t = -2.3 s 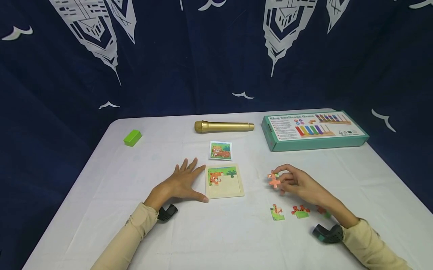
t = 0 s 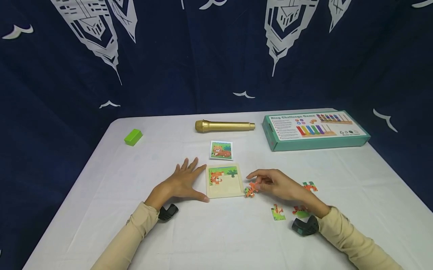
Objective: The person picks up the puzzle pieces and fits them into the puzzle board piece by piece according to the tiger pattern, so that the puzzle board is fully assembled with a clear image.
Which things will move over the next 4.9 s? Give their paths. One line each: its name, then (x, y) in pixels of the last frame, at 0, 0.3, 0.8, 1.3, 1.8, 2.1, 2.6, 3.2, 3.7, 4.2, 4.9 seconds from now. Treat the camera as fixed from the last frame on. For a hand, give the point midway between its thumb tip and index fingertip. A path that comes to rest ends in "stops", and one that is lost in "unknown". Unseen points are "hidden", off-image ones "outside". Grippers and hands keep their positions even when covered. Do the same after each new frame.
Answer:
orange tiger face puzzle piece: (251, 189) (250, 186) (248, 181) (245, 179) (237, 179) (231, 178) (226, 180) stops
right hand: (257, 184) (258, 184) (258, 180) (254, 179) (244, 180) (239, 180) (235, 180) (232, 182) stops

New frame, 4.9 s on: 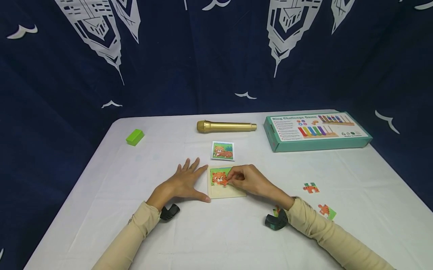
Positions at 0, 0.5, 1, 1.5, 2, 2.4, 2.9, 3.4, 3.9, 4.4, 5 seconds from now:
right hand: (233, 182) (234, 182) (234, 183) (233, 183) (234, 181) (232, 185) (233, 182) (267, 175) (304, 181) (312, 186) (317, 186)

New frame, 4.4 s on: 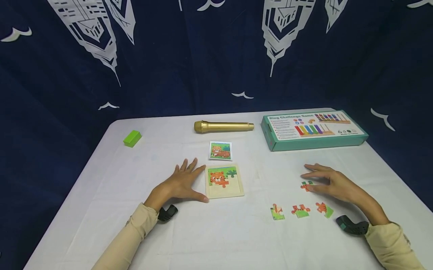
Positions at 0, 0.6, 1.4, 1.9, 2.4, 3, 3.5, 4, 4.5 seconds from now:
orange and dark green puzzle piece: (308, 186) (308, 185) (300, 172) (266, 168) (242, 172) (234, 175) (232, 177) stops
right hand: (310, 184) (314, 185) (308, 169) (276, 167) (251, 171) (245, 174) (243, 176) (241, 178) (242, 180)

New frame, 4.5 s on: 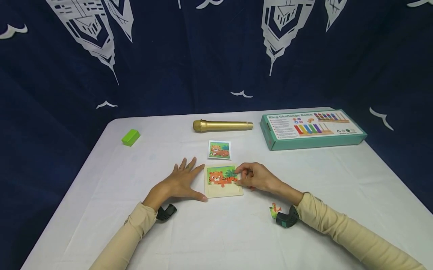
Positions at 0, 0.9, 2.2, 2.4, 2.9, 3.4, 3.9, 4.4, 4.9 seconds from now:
right hand: (241, 179) (240, 180) (239, 180) (242, 179) (260, 185) (273, 197) (275, 205) (277, 210) (279, 212)

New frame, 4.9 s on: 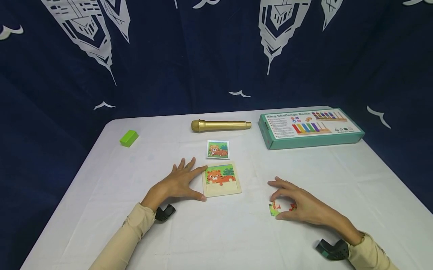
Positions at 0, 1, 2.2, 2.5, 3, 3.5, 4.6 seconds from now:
light green corner puzzle piece: (275, 208) (276, 197) (275, 185) (267, 181) (256, 182) (238, 184) (213, 186)
right hand: (277, 211) (281, 196) (280, 185) (273, 181) (264, 184) (247, 186) (221, 187)

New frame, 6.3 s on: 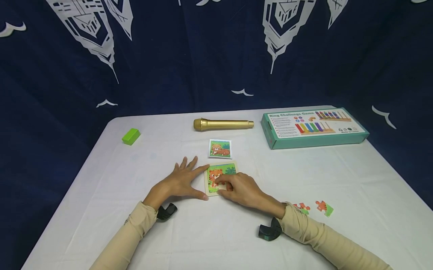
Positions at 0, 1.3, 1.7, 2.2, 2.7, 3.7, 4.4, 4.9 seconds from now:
orange and light green edge puzzle piece: (302, 208) (302, 208) (302, 208) (302, 208) (301, 208) (303, 208) (303, 194) (280, 188)
right hand: (221, 188) (241, 187) (276, 191) (302, 205) (307, 209) (310, 208) (309, 193) (287, 189)

